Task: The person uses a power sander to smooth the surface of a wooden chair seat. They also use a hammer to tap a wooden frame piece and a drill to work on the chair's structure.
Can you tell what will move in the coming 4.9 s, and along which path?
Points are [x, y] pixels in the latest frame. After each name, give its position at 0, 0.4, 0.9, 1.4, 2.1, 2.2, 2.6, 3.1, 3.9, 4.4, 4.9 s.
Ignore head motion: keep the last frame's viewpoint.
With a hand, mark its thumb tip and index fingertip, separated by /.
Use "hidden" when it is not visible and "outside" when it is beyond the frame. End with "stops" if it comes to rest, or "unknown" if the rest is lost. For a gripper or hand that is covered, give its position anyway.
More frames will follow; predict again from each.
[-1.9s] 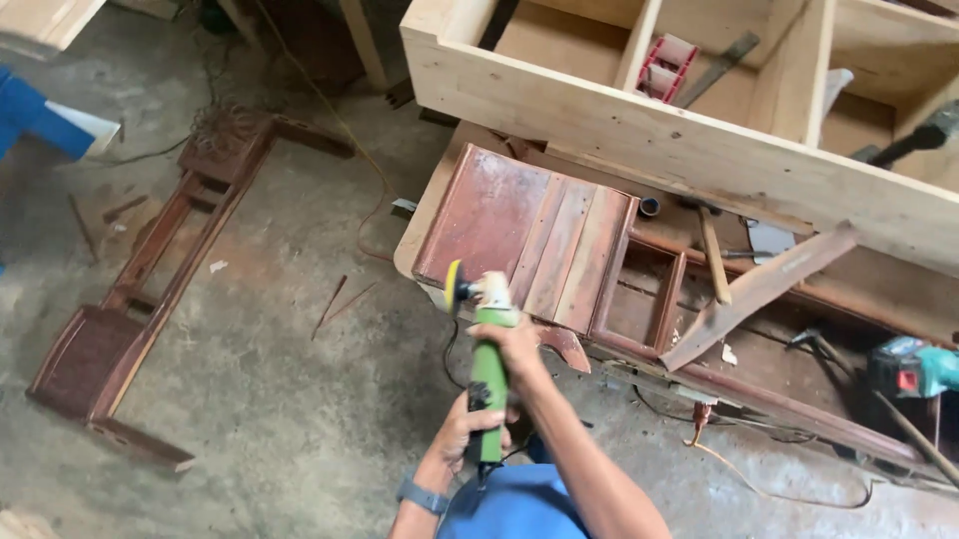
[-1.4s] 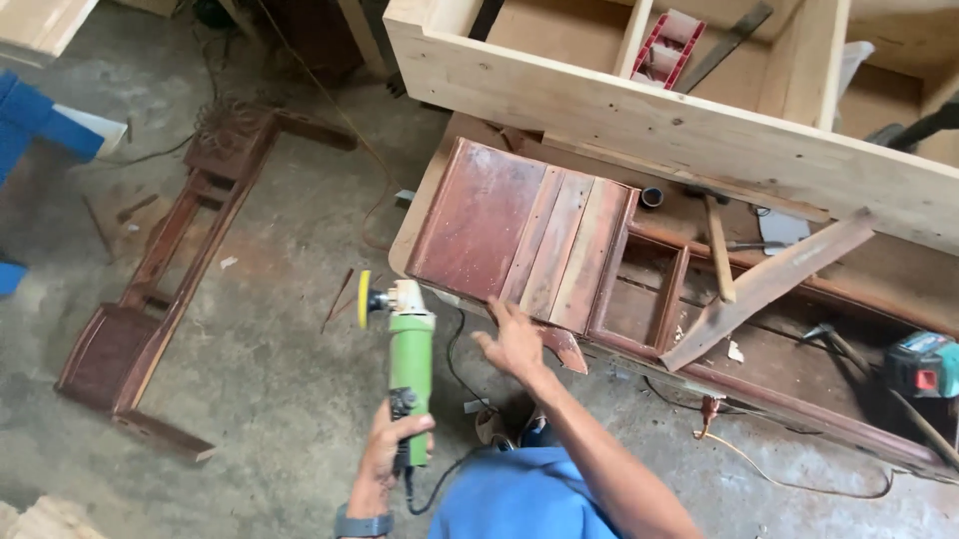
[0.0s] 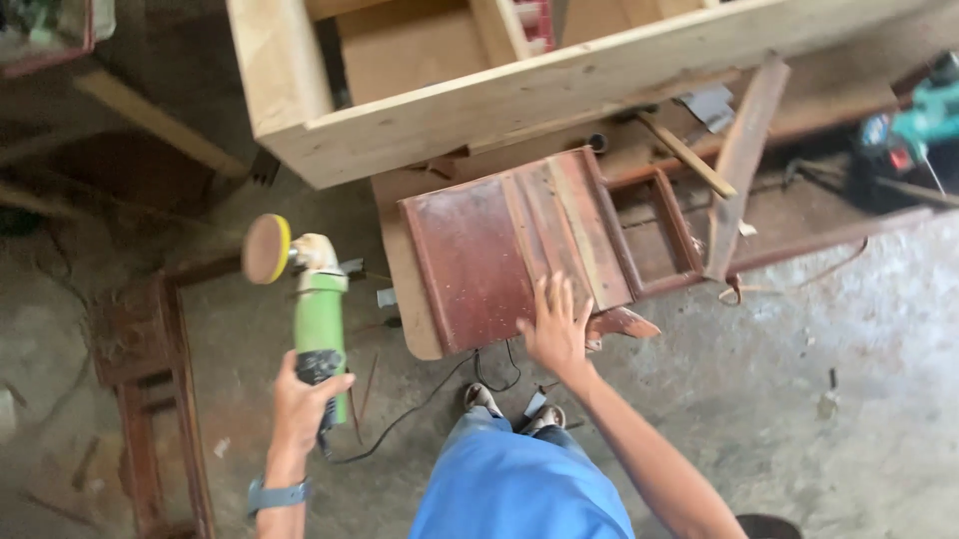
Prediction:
green power sander with yellow disc: [319, 326] [329, 360] [339, 416] [338, 388] [344, 64] [358, 50] [392, 45] [389, 39] [402, 50] [397, 58] [427, 62]
left hand: [351, 378]/[325, 356] [367, 417]/[339, 393] [378, 456]/[349, 436] [378, 443]/[349, 425] [353, 114]/[334, 96] [362, 99]/[345, 83] [387, 83]/[378, 68] [395, 74]/[380, 58] [403, 90]/[384, 74] [402, 102]/[382, 85] [452, 216]/[464, 203]
right hand: [518, 322]/[542, 278] [545, 278]/[577, 246] [532, 260]/[555, 224] [527, 265]/[536, 223] [509, 235]/[517, 202] [500, 241]/[509, 208] [524, 235]/[559, 215] [560, 304]/[593, 307] [589, 315]/[590, 324] [613, 307]/[614, 322] [654, 175]/[692, 165]

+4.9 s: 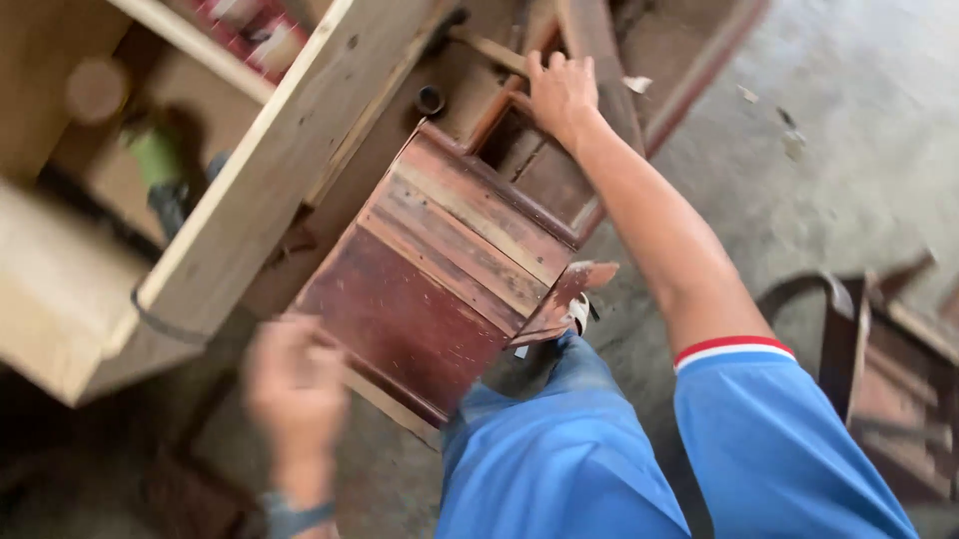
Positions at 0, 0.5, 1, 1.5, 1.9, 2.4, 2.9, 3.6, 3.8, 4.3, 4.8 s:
short hammer with light wooden handle: [506, 57] [656, 166] [592, 326] [590, 326] [585, 322] [590, 320] [579, 317] [585, 312] [582, 314] [602, 333] [710, 168]
left hand: [323, 348]/[323, 329] [473, 381]/[448, 322] [467, 378]/[444, 323] [463, 380]/[444, 324] [461, 381]/[444, 324] [465, 377]/[446, 324] [466, 375]/[446, 323] [468, 373]/[444, 324] [511, 348]/[476, 296] [526, 340]/[501, 277] [562, 257]/[539, 244]
right hand: [507, 94]/[537, 53] [665, 208]/[644, 198] [604, 332]/[601, 320] [597, 327]/[607, 325] [595, 323]/[603, 319] [595, 323]/[605, 307] [591, 321]/[599, 316] [595, 320]/[604, 303] [592, 321]/[600, 310] [602, 342]/[606, 324] [688, 141]/[674, 140]

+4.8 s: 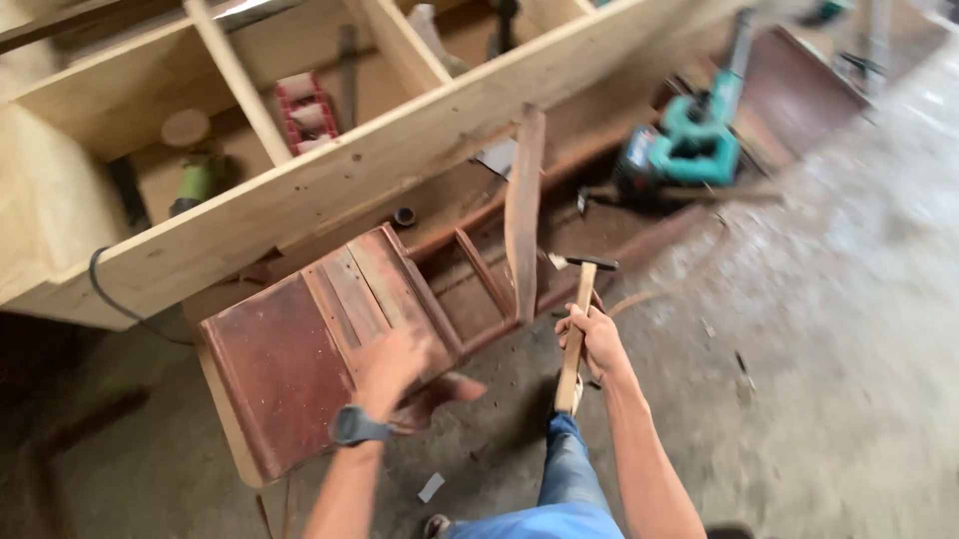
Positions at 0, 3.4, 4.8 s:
curved wooden slat: [523, 210] [530, 188] [522, 194]
left hand: [442, 356]/[433, 343] [334, 265]/[323, 252] [376, 247]/[348, 242]
right hand: [574, 308]/[569, 306] [536, 215]/[540, 209] [519, 204]/[526, 202]

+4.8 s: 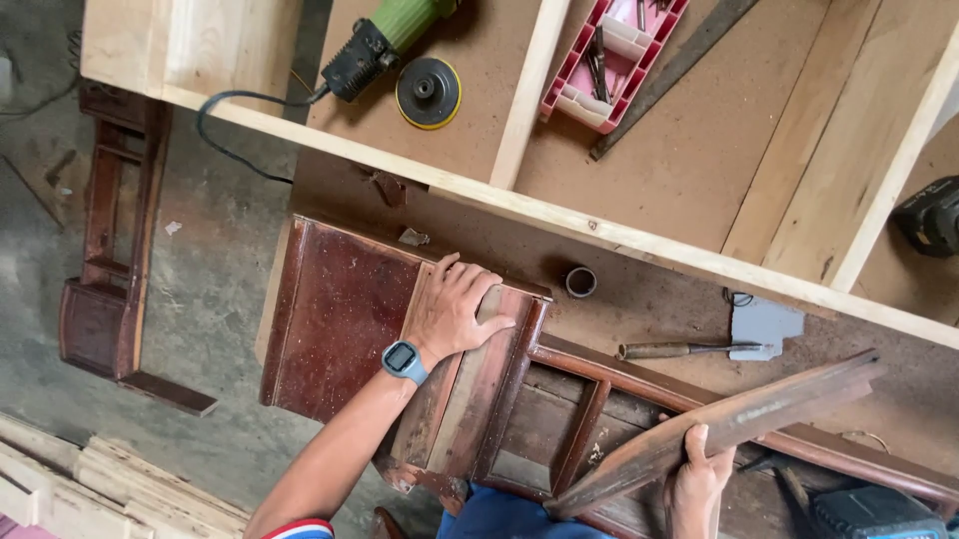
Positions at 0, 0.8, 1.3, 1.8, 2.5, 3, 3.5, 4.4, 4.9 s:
short hammer with light wooden handle: hidden [700, 505] [700, 505] [700, 505] [700, 505] [700, 505] [700, 505] [700, 505] [712, 487]
curved wooden slat: [719, 424] [719, 423] [719, 423] [719, 423] [690, 387] [726, 372] [806, 318] [864, 370] [864, 370]
left hand: [517, 324]/[496, 286] [516, 321]/[500, 278] [514, 304]/[520, 275] [542, 300]/[545, 289] [598, 470]/[591, 437] [620, 421]/[649, 382] [730, 342]/[751, 299] outside [716, 517]/[693, 502]
right hand: [702, 424]/[714, 416] [507, 325]/[531, 286] [522, 314]/[535, 292] [678, 491]/[697, 489] outside outside outside outside outside

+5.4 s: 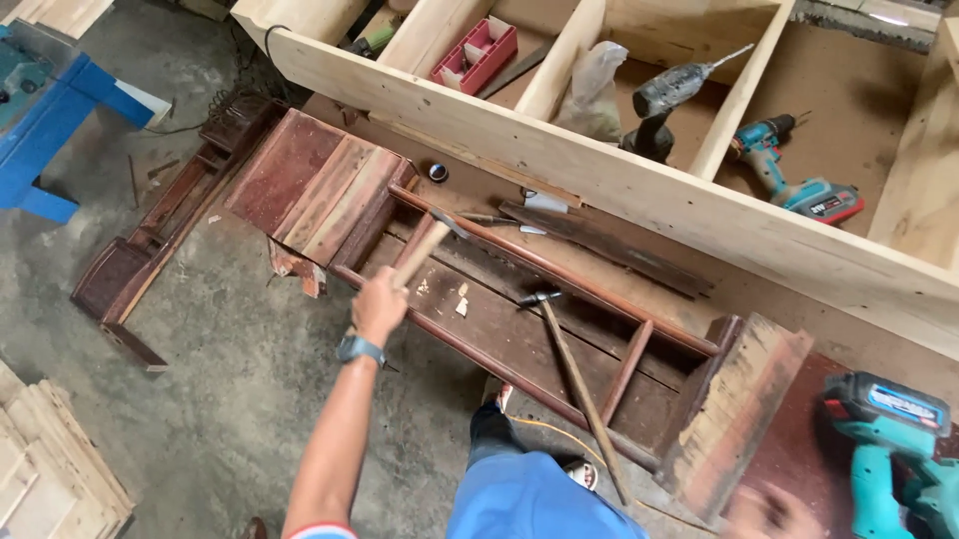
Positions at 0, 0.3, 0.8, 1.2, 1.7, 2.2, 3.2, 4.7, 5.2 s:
short hammer with light wooden handle: [415, 259] [349, 201] [314, 181] [302, 182] stops
long hammer with dark wooden handle: [581, 392] [573, 369] [582, 365] [682, 413] [753, 428] [740, 442] [726, 442] stops
curved wooden slat: [605, 249] [605, 249] [605, 249] [605, 249] [601, 239] [518, 205] [398, 323] [526, 266] [523, 266]
left hand: [402, 290]/[397, 280] [342, 233]/[334, 220] [311, 200]/[306, 196] [424, 215]/[430, 200] [539, 236]/[551, 205] [448, 251]/[438, 203] [333, 369]/[323, 346] [439, 233]/[422, 224] [437, 231]/[427, 228]
right hand: [700, 478]/[714, 465] [592, 419]/[616, 392] [601, 419]/[637, 418] [684, 481]/[685, 491] [709, 495]/[732, 501] [700, 486]/[731, 489] [603, 425]/[642, 418] [574, 299]/[582, 299] [569, 294]/[577, 295]

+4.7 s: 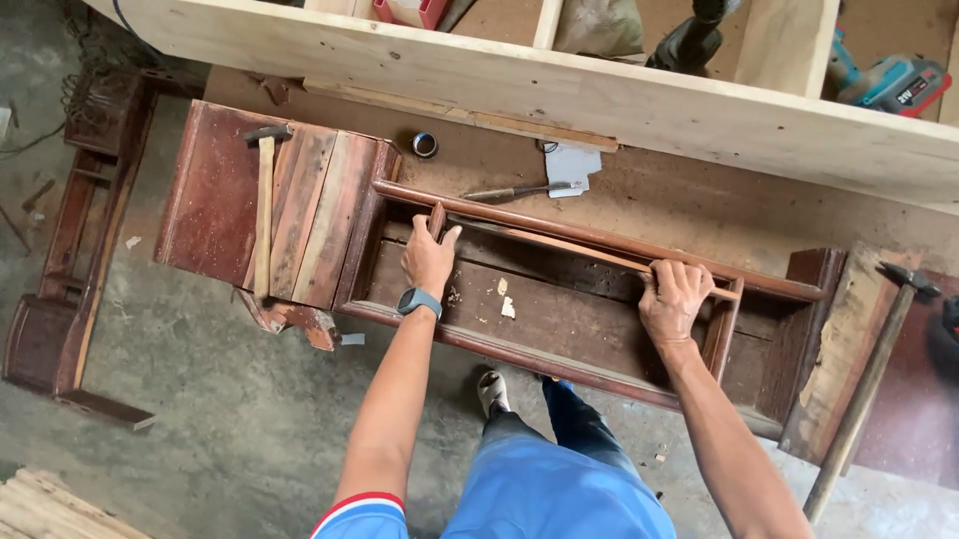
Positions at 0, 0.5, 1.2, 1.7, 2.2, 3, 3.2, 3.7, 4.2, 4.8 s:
curved wooden slat: [584, 252] [581, 252] [586, 273] [525, 318] [533, 381] [769, 499] [816, 485] [904, 487] outside [921, 464]
left hand: [457, 229]/[431, 222] [451, 225]/[434, 223] [449, 221]/[441, 201] [330, 223]/[350, 229] [337, 221]/[364, 226] [642, 218]/[624, 226] [703, 234]/[701, 232] [762, 318]/[850, 352] [810, 316]/[872, 361] [860, 368]/[825, 323]
right hand: [642, 272]/[652, 271] [639, 271]/[651, 270] [655, 292]/[667, 292] [746, 348]/[694, 322] [725, 436]/[702, 378] outside outside outside/[768, 537] outside outside/[803, 514]

